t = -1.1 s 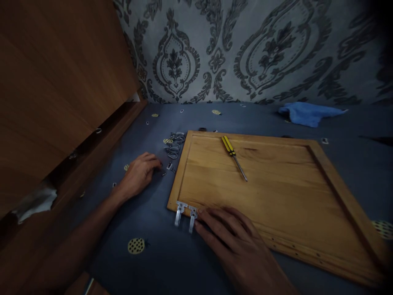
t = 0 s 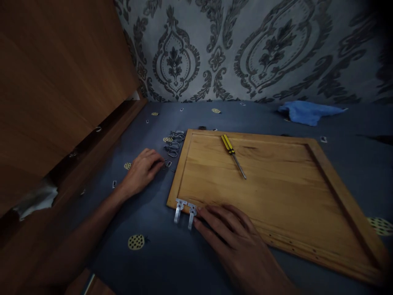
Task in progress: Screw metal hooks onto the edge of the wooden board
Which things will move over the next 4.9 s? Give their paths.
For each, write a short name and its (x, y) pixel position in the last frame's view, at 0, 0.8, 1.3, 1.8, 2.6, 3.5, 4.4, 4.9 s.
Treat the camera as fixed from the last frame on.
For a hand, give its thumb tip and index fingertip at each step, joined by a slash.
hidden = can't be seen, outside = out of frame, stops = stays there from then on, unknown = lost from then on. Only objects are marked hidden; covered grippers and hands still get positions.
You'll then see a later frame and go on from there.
small metal screw: hidden hidden hidden (154, 161) (151, 158) (193, 204) (195, 206) (195, 208)
left hand: (162, 162)/(164, 166) (165, 159)/(166, 161) (170, 169)/(171, 173) (157, 162)/(152, 160) (160, 152)/(150, 152) (195, 203)/(195, 207) (196, 206)/(197, 209) (199, 208)/(199, 212)

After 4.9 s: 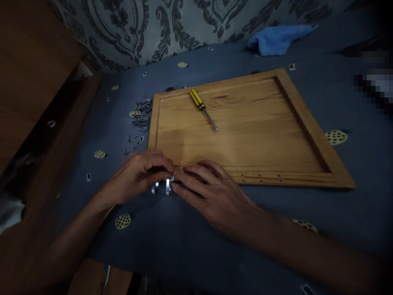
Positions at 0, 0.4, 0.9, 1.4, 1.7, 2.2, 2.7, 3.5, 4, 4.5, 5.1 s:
yellow and black screwdriver: (201, 107) (201, 107) (201, 107) (201, 107) (201, 107) (201, 107) (201, 106) (162, 141) (166, 144) (162, 149) (152, 152)
left hand: (173, 173)/(174, 176) (167, 183)/(168, 164) (172, 198)/(174, 156) (173, 198)/(170, 157) (173, 197)/(169, 158) (172, 194)/(170, 160) (174, 196)/(170, 160) (176, 199)/(170, 163) (175, 197)/(170, 162) (177, 199)/(169, 166) (177, 197)/(167, 170)
right hand: (185, 190)/(173, 185) (183, 191)/(172, 186) (184, 192)/(172, 186) (185, 191)/(172, 186) (186, 193)/(171, 187) (235, 124)/(223, 121) (198, 108)/(199, 105) (148, 151)/(177, 134) (155, 153)/(171, 138) (148, 159)/(168, 141) (138, 162)/(154, 155)

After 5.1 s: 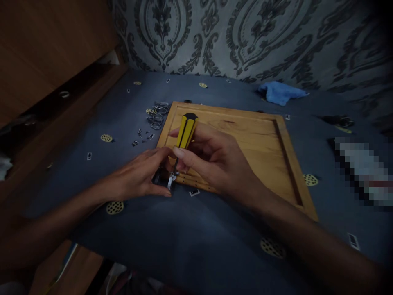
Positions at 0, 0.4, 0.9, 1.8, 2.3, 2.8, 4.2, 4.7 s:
yellow and black screwdriver: (182, 145) (177, 147) (183, 144) (188, 142) hidden hidden (189, 145) (188, 151)
right hand: (167, 150)/(180, 148) (152, 155)/(173, 156) (165, 152)/(184, 154) (169, 147)/(184, 153) unknown

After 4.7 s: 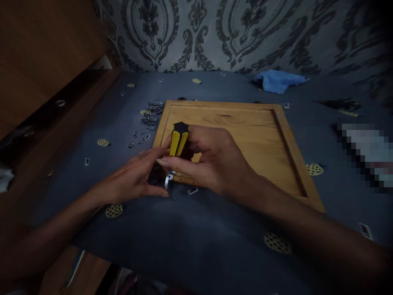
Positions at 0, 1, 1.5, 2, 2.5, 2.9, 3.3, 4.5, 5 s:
yellow and black screwdriver: (176, 149) (183, 139) (179, 144) (176, 147) (177, 148) (176, 145) (177, 143) (181, 141) (181, 142)
right hand: (152, 157)/(164, 158) (161, 146)/(174, 153) (157, 153)/(169, 157) (156, 157)/(166, 162) (157, 156)/(170, 155) (161, 157)/(172, 157) (166, 152)/(179, 155) (171, 149)/(179, 156) (169, 151)/(182, 157)

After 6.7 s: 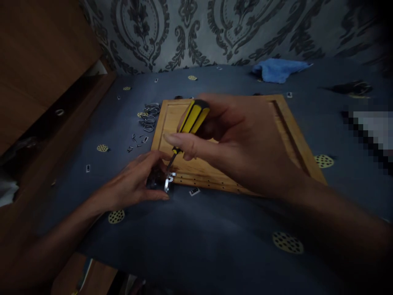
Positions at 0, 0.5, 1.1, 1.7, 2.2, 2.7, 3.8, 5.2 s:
yellow and black screwdriver: (187, 132) (195, 141) (190, 147) (179, 142) (187, 142) (184, 145) (188, 139) (184, 142)
right hand: (156, 133)/(179, 142) (170, 143)/(191, 144) (169, 150)/(187, 152) (156, 146)/(184, 154) (166, 143)/(194, 153) (161, 148)/(187, 156) (158, 146)/(186, 142) (162, 148)/(184, 145)

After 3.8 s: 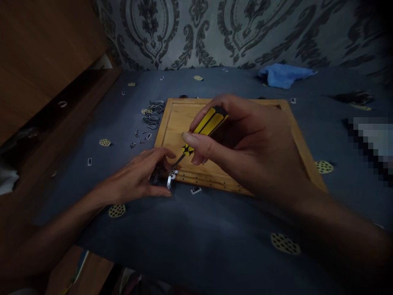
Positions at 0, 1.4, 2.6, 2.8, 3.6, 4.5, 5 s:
yellow and black screwdriver: (200, 135) (195, 139) (181, 141) (173, 137) (180, 139) (189, 133) (182, 140)
right hand: (170, 140)/(196, 139) (173, 142)/(194, 142) (160, 151)/(188, 153) (153, 138)/(179, 137) (158, 143)/(188, 141) (157, 141)/(195, 139) (164, 142)/(189, 145)

